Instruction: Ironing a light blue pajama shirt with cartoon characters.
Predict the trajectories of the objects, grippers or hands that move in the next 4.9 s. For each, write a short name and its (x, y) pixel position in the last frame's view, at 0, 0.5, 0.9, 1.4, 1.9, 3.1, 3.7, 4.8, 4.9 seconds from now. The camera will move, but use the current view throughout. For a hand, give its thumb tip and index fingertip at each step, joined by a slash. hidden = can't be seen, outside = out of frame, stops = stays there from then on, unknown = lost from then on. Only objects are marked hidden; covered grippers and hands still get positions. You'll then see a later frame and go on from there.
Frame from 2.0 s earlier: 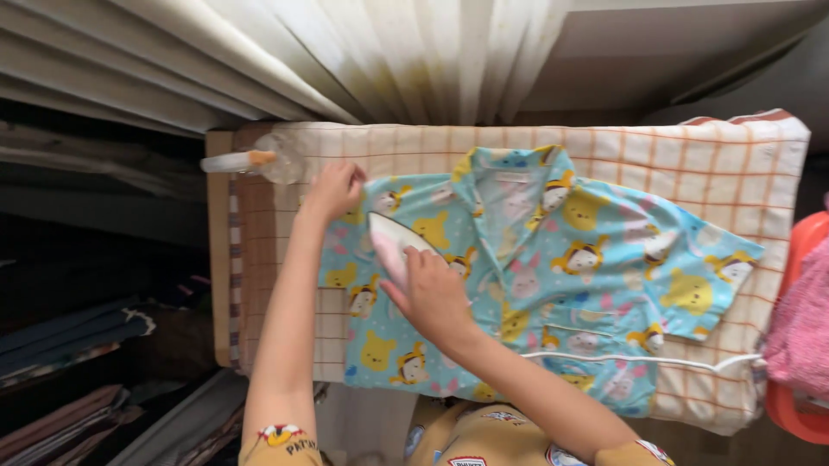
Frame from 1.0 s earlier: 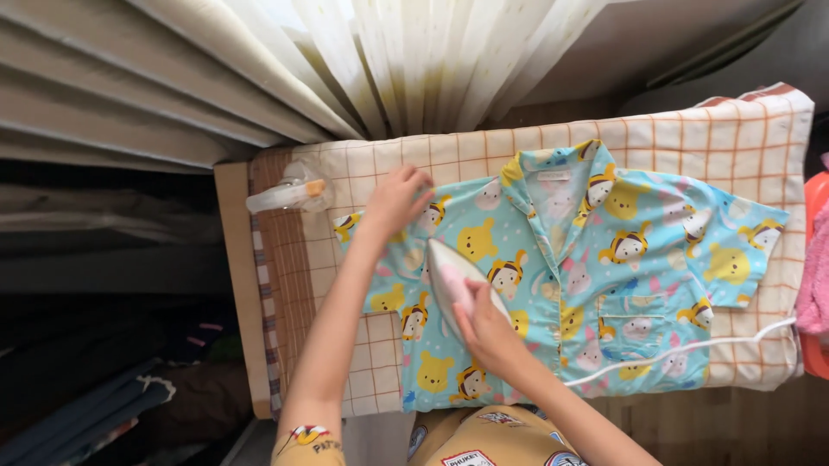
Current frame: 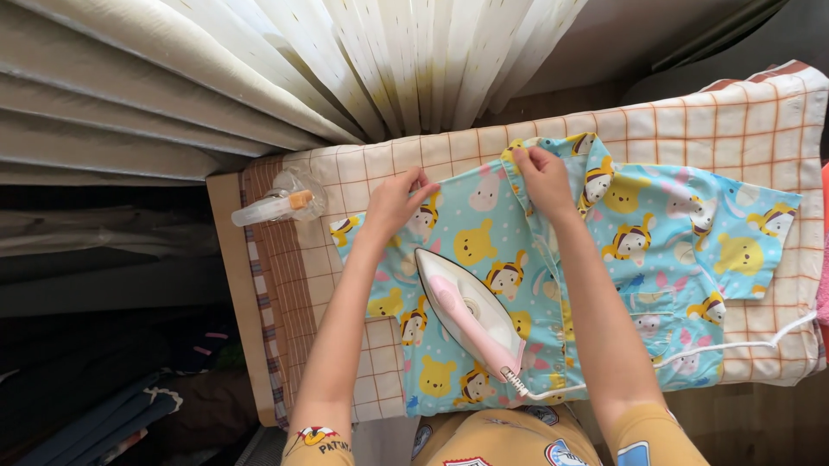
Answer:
pink and white electric iron: (470, 312) (466, 306) (511, 224) (463, 209) (464, 270) (462, 209) (462, 386) (521, 327) (515, 276)
left hand: (438, 187)/(424, 186) (471, 183)/(461, 175) (428, 194)/(417, 191) (374, 229)/(362, 222) (351, 235)/(343, 235) (384, 309)/(378, 315) (374, 305)/(380, 298) (429, 338)/(425, 338) (426, 336)/(424, 334)
right hand: (513, 153)/(512, 164) (450, 328)/(469, 305) (513, 224)/(533, 210) (462, 209)/(473, 175) (448, 282)/(447, 248) (443, 214)/(448, 183) (452, 409)/(454, 374) (522, 329)/(537, 301) (517, 274)/(531, 246)

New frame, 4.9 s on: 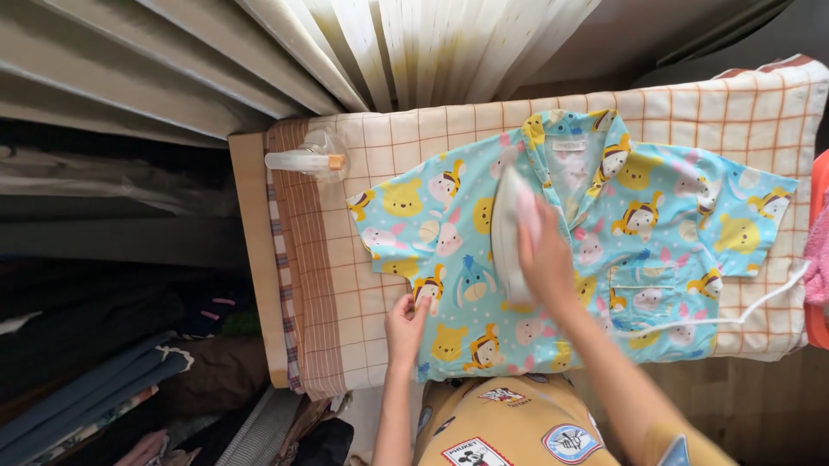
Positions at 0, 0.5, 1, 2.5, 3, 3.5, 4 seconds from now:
pink and white electric iron: (519, 233) (494, 266) (471, 158) (379, 187) (430, 217) (495, 210) (516, 139)
left hand: (427, 299)/(424, 298) (381, 252)/(377, 249) (379, 265)/(379, 269) (379, 274)/(373, 290) (306, 268)/(321, 272) (373, 189)/(357, 183) (366, 189)/(357, 189)
right hand: (523, 228)/(538, 201) (494, 265)/(505, 237) (466, 144)/(473, 115) (357, 211)/(382, 184) (410, 242)/(435, 222) (490, 198)/(496, 191) (513, 118)/(519, 135)

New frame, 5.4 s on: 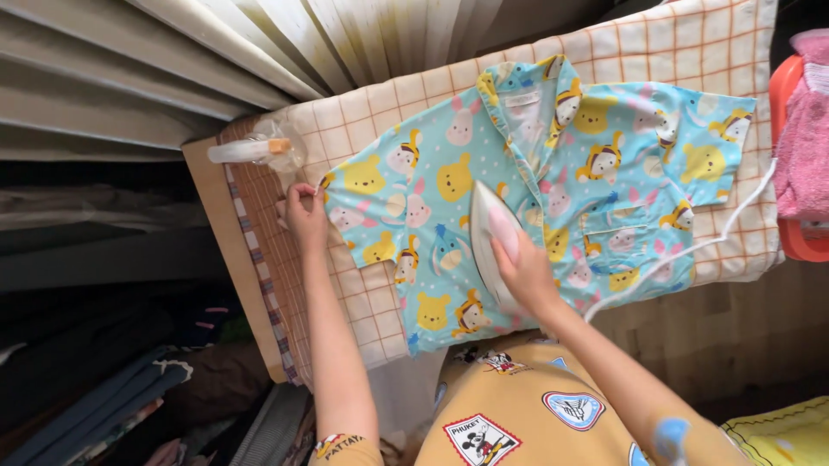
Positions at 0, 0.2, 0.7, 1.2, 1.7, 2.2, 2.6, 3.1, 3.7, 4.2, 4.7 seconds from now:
pink and white electric iron: (500, 243) (490, 213) (634, 272) (725, 262) (811, 6) outside stops
light blue cartoon pajama shirt: (541, 217) (541, 217) (541, 217) (541, 217) (541, 217) (546, 216) (559, 214) (553, 159) (512, 199) (521, 201) (512, 202)
left hand: (323, 189)/(315, 193) (319, 193)/(311, 196) (345, 179)/(339, 177) (472, 123)/(465, 94) (447, 131)/(435, 122) (396, 149)/(388, 149) (389, 144)/(386, 143) (341, 38)/(330, 26) (364, 164)/(365, 162) (410, 259)/(402, 255) (428, 342)/(426, 329)
right hand: (495, 243)/(506, 239) (488, 208)/(501, 204) (643, 267)/(652, 274) (747, 248)/(754, 241) (823, 48)/outside (731, 89)/(742, 96) (665, 98)/(669, 97) outside (661, 89)/(647, 103) (677, 198)/(672, 198) (674, 279)/(655, 273)

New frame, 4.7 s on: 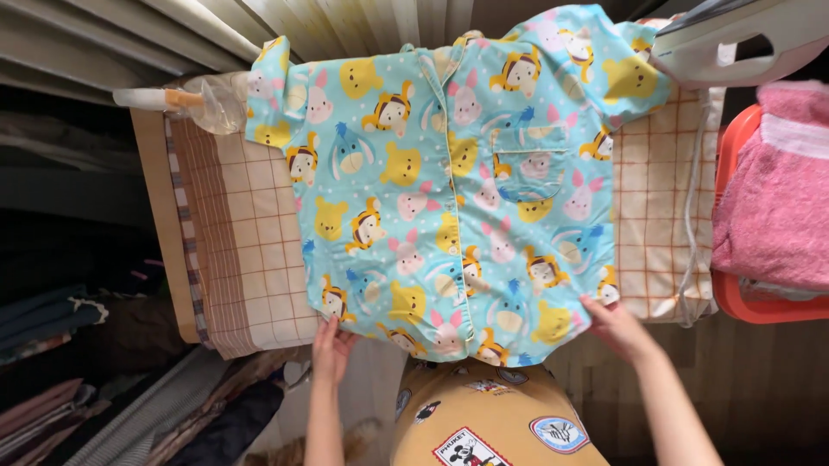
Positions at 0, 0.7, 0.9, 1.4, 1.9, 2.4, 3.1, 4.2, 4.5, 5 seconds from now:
pink and white electric iron: (745, 41) (745, 41) (770, 7) (510, 190) (516, 312) (592, 184) (582, 154) (520, 156) (512, 218) (465, 193)
left hand: (334, 318)/(338, 306) (300, 304)/(309, 291) (290, 276)/(289, 271) (300, 270)/(299, 276) stops
right hand: (583, 300)/(572, 293) (732, 120)/(776, 104) (775, 43)/(821, 26) (506, 186)/(519, 172) (498, 318)/(511, 309) (598, 163)/(606, 176) (590, 130)/(600, 140) (517, 136)/(533, 134) (508, 210)/(515, 197) (452, 177)/(464, 167)

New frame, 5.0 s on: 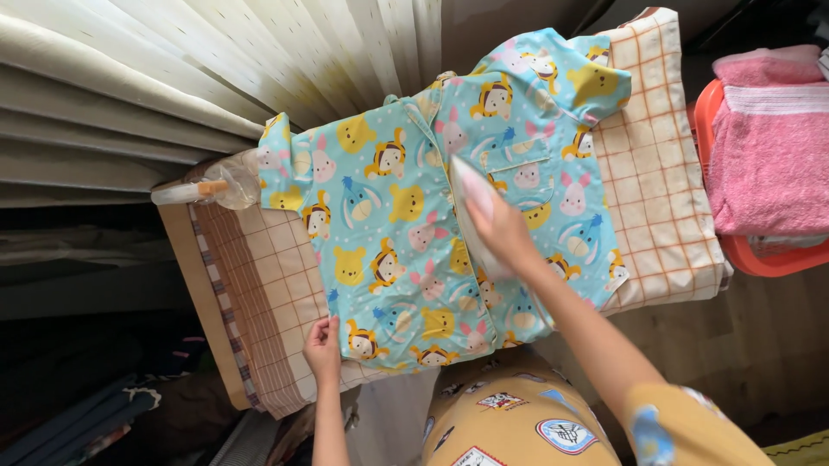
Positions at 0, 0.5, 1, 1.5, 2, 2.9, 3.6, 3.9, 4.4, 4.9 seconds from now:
pink and white electric iron: (481, 217) (547, 279) (535, 300) (589, 196) (519, 311) (607, 240) (504, 245) (547, 302) (415, 302) (399, 159)
left hand: (335, 318)/(336, 321) (328, 319)/(329, 320) (332, 317)/(333, 319) (334, 320)/(335, 321) (340, 330)/(342, 325) (489, 363)/(484, 353) (493, 350)/(498, 347) (495, 356)/(500, 360) (329, 215)/(333, 213) (284, 180)/(293, 181)
right hand: (469, 208)/(477, 196) (547, 274)/(558, 274) (530, 298)/(540, 300) (588, 178)/(597, 186) (511, 312)/(516, 298) (612, 223)/(622, 231) (497, 242)/(512, 239) (549, 297)/(556, 292) (413, 303)/(424, 293) (395, 141)/(412, 139)

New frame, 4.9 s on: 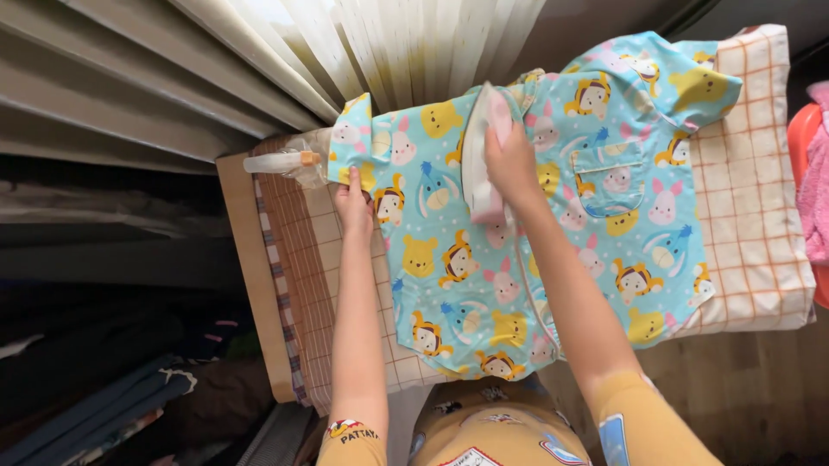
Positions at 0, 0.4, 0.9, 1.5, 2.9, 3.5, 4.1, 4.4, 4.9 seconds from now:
pink and white electric iron: (488, 153) (517, 316) (452, 199) (430, 286) (404, 316) (505, 316) (477, 142) (505, 308) (453, 171)
left hand: (353, 168)/(361, 170) (348, 168)/(357, 169) (341, 168)/(348, 163) (348, 165)/(353, 163) (348, 164)/(355, 156) (381, 238)/(376, 238) (406, 328)/(407, 328) stops
right hand: (490, 133)/(502, 134) (518, 313)/(526, 310) (435, 192)/(445, 183) (414, 298)/(427, 294) (395, 323)/(403, 309) (517, 309)/(519, 309) (478, 120)/(490, 123) (505, 301)/(513, 286) (443, 161)/(458, 161)

